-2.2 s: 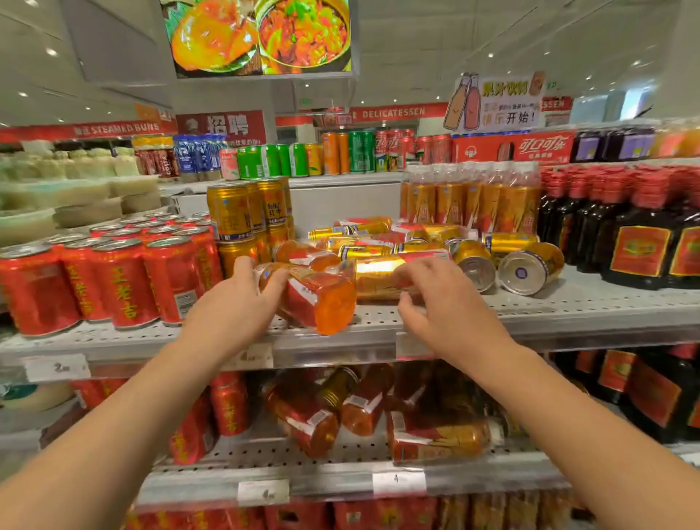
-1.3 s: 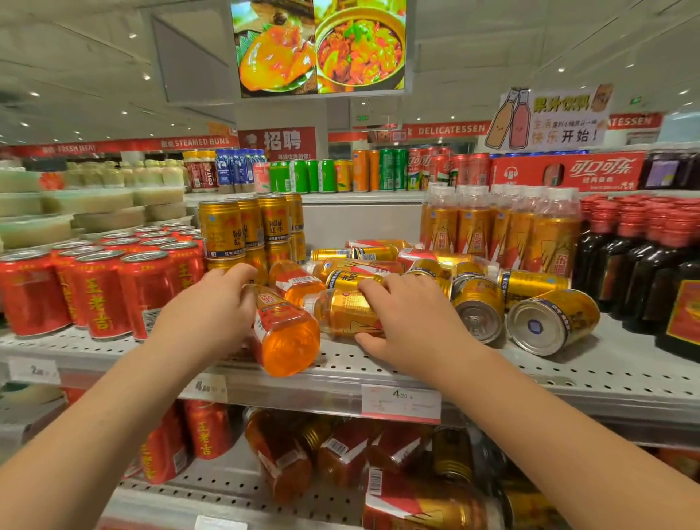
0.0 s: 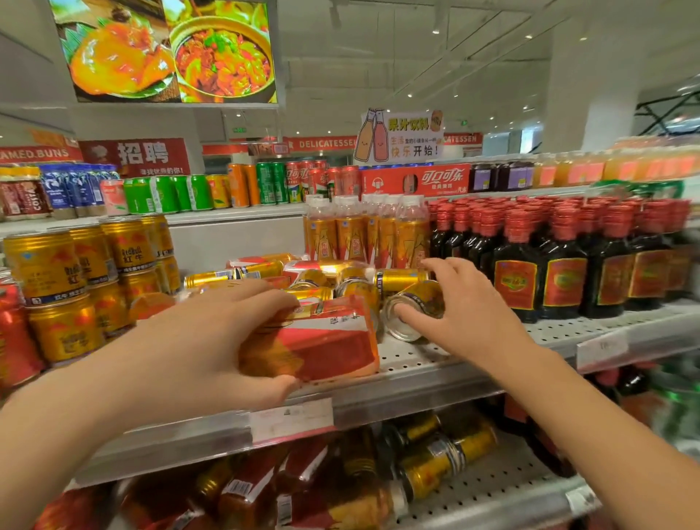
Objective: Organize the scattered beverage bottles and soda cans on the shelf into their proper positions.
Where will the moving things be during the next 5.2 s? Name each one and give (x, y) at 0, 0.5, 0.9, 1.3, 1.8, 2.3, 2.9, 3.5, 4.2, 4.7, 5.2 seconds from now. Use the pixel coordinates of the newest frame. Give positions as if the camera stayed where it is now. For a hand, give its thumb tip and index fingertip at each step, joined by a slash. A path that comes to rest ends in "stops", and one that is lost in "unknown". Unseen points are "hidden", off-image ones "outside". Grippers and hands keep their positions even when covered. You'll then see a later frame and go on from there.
amber drink bottle with red and gold label: (306, 341) (365, 329) (435, 322) (420, 330) stops
gold Red Bull can: (416, 309) (450, 286) (486, 256) (434, 261) (207, 284) (74, 360) (71, 356) (77, 346) stops
gold Red Bull can: (399, 282) (399, 282) (399, 282) (399, 282) (399, 282) (399, 282) (399, 282) (399, 282) (387, 272) (227, 281) (128, 380)
left hand: (304, 388)/(313, 302) (414, 366)/(380, 295) (473, 334)/(440, 286) (430, 317)/(402, 277) (22, 406)/(19, 418) outside outside/(5, 410) (288, 268)/(289, 267) (298, 262)/(297, 267) (94, 297)/(99, 312) outside
right hand: (397, 305)/(422, 259) (445, 290)/(459, 250) (497, 271)/(506, 213) (444, 272)/(451, 218) (163, 308)/(200, 241) outside/(42, 318) outside/(37, 310) (369, 270)/(373, 252) (376, 295)/(379, 270) (195, 312)/(185, 245) (34, 428)/(30, 364)

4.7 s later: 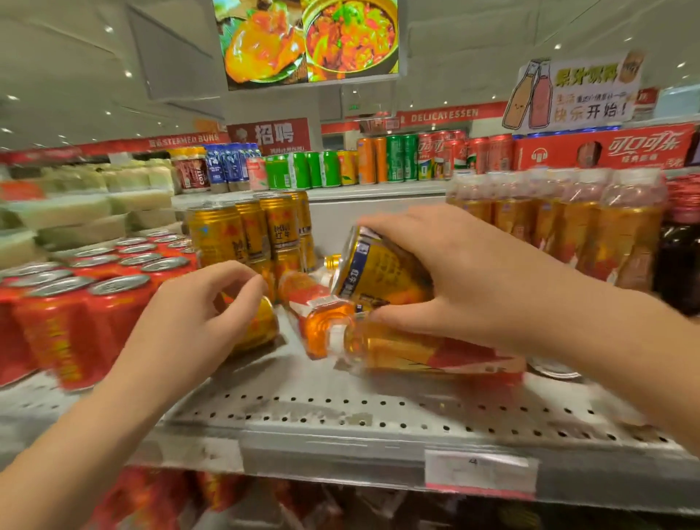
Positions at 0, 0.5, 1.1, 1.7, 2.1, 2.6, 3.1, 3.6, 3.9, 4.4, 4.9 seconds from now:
amber drink bottle with red and gold label: (656, 374) (656, 374) (656, 374) (656, 374) (656, 374) (663, 373) (640, 360) (626, 354) stops
gold Red Bull can: (381, 271) (273, 356) (269, 349) (193, 351) stops
gold Red Bull can: (555, 331) (555, 331) (555, 331) (555, 331) (558, 323) (568, 316) (566, 329) (554, 333) stops
left hand: (263, 280)/(266, 296) (151, 333)/(163, 330) (181, 393)/(201, 337) (422, 298)/(415, 287) (624, 339)/(588, 287) (631, 337)/(621, 285) (617, 333)/(618, 282) (489, 254)/(483, 242) (473, 247)/(460, 253) (485, 255)/(473, 245) (466, 289)/(449, 275)
right hand: (372, 315)/(358, 229) (211, 408)/(208, 340) (243, 376)/(246, 307) (559, 283)/(550, 260) outside/(668, 295) outside/(648, 320) outside/(631, 314) (653, 292)/(611, 282) (603, 284)/(571, 289) (559, 274)/(537, 264) (563, 288)/(526, 283)

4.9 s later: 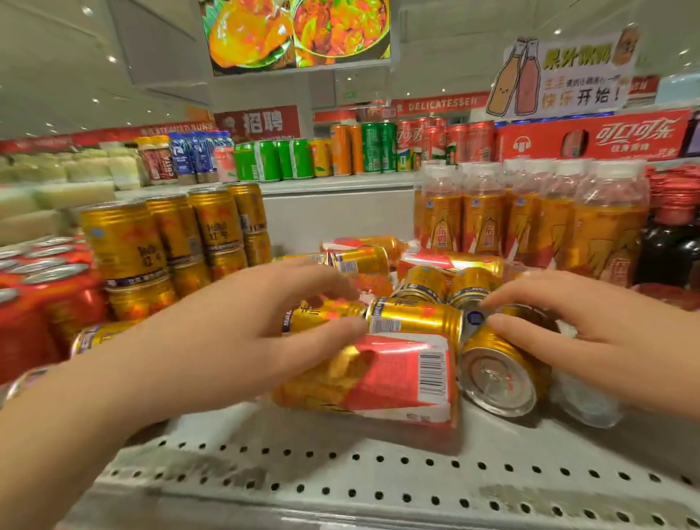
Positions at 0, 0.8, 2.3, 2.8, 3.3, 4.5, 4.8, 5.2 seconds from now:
amber drink bottle with red and gold label: (361, 377) (340, 384) hidden hidden (294, 377) outside (675, 434) (675, 434)
gold Red Bull can: (506, 366) (499, 362) hidden hidden hidden (221, 372) stops
gold Red Bull can: (472, 290) (472, 290) (472, 290) (472, 290) (472, 290) (472, 290) (472, 290) (491, 301)
left hand: (370, 321)/(370, 294) (324, 467)/(338, 345) unknown
right hand: (505, 316)/(471, 302) (491, 412)/(460, 304) unknown

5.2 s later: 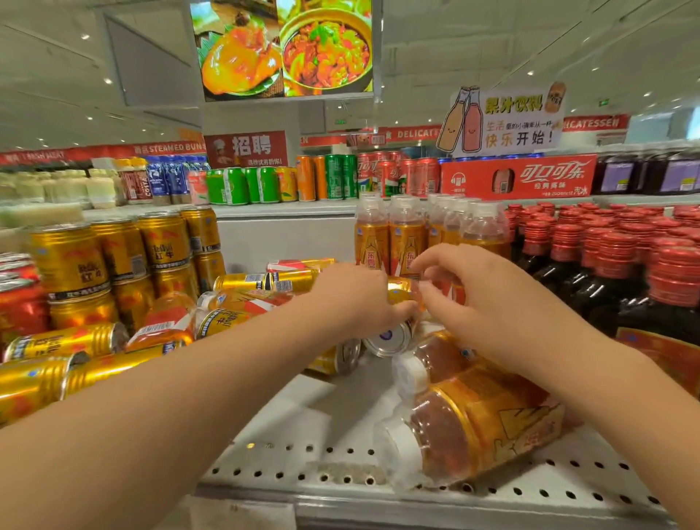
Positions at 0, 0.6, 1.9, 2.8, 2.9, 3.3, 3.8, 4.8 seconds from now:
gold Red Bull can: (392, 317) (301, 250) (72, 278) (182, 308) (184, 308) (176, 310) (170, 310) (157, 310)
amber drink bottle with red and gold label: (164, 322) hidden (165, 320) (241, 249) (257, 253) (364, 272) (402, 281) (406, 297)
left hand: (414, 299)/(370, 302) (312, 259)/(297, 231) (75, 289)/(75, 252) (189, 318)/(169, 298) (190, 319)/(174, 298) (193, 300)/(186, 281) (326, 267)/(328, 244) (379, 320)/(393, 284)
right hand: (419, 284)/(407, 271) (345, 290)/(330, 273) (127, 312)/(171, 290) (217, 247)/(249, 206) (235, 249)/(268, 207) (350, 288)/(373, 236) (413, 299)/(408, 255) (391, 297)/(401, 264)

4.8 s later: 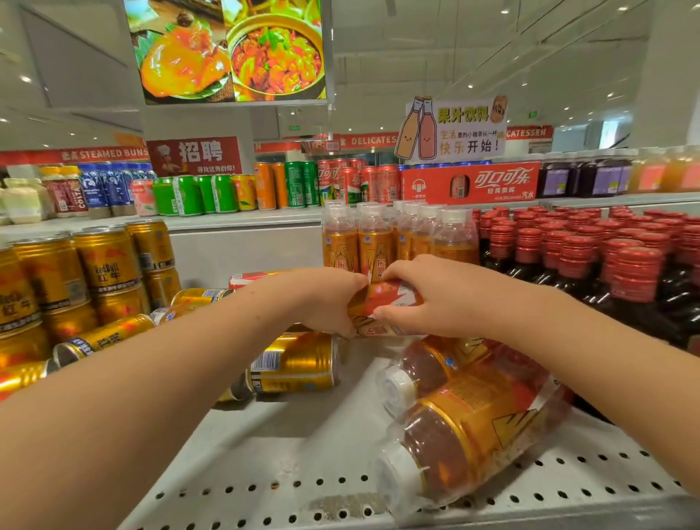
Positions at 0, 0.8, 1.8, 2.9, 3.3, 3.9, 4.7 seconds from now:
amber drink bottle with red and gold label: (383, 306) (362, 326) stops
gold Red Bull can: (235, 388) (235, 388) (161, 423) (137, 395) (135, 385) stops
gold Red Bull can: (293, 363) (293, 363) (256, 382) (228, 371) (222, 373) (231, 367) (231, 367)
amber drink bottle with red and gold label: (237, 322) (237, 322) (237, 322) (237, 322) (237, 322) (249, 330) (298, 310)
left hand: (356, 331)/(367, 293) (236, 338)/(248, 312) (109, 435)/(171, 371) (98, 361)/(128, 346) (92, 330)/(112, 326) (202, 349)/(236, 311) (251, 362)/(304, 273)
right hand: (371, 309)/(376, 272) (283, 340)/(282, 304) (239, 413)/(206, 350) (201, 359)/(211, 330) (189, 352)/(210, 323) (234, 336)/(246, 300) (351, 275)/(346, 251)

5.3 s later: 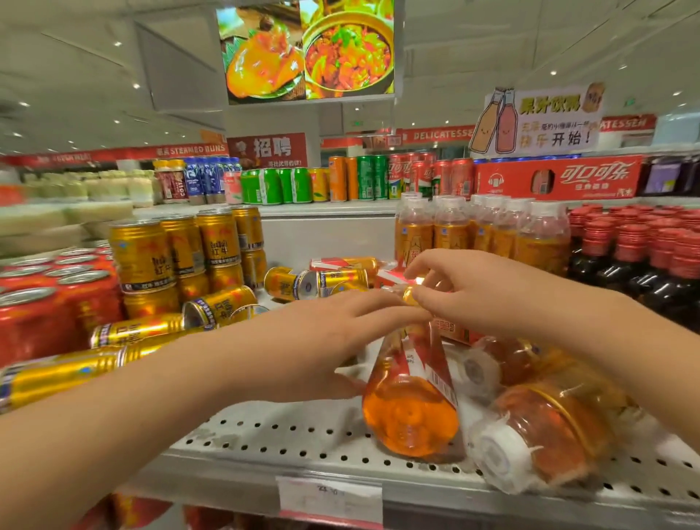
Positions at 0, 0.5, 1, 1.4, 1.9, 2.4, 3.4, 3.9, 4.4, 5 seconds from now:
amber drink bottle with red and gold label: (411, 382) (397, 369) (397, 369) (397, 369) (397, 369) (397, 369) (349, 360) (326, 356) (355, 373) (355, 373)
amber drink bottle with red and gold label: (345, 266) (345, 266) (345, 266) (355, 265) (338, 224) (397, 289) (407, 367) (403, 371) (431, 382) hidden
gold Red Bull can: (287, 284) (287, 284) (287, 284) (287, 284) (287, 284) (287, 284) (287, 284) (287, 284) (287, 284) (331, 262)
left hand: (370, 387)/(429, 307) (270, 274)/(281, 257) (324, 261)/(321, 248) (331, 274)/(334, 264) (340, 226)/(328, 215) (425, 277)/(372, 283) (433, 403)/(412, 327) (329, 366)/(326, 323) (293, 267)/(302, 243) (315, 273)/(325, 258)
right hand: (406, 287)/(398, 269) (345, 270)/(351, 260) (343, 270)/(352, 260) (355, 277)/(362, 274) (381, 243)/(381, 234) (444, 237)/(437, 229) (438, 345)/(414, 330) (409, 315)/(407, 321) (324, 249)/(325, 232) (340, 288)/(337, 265)

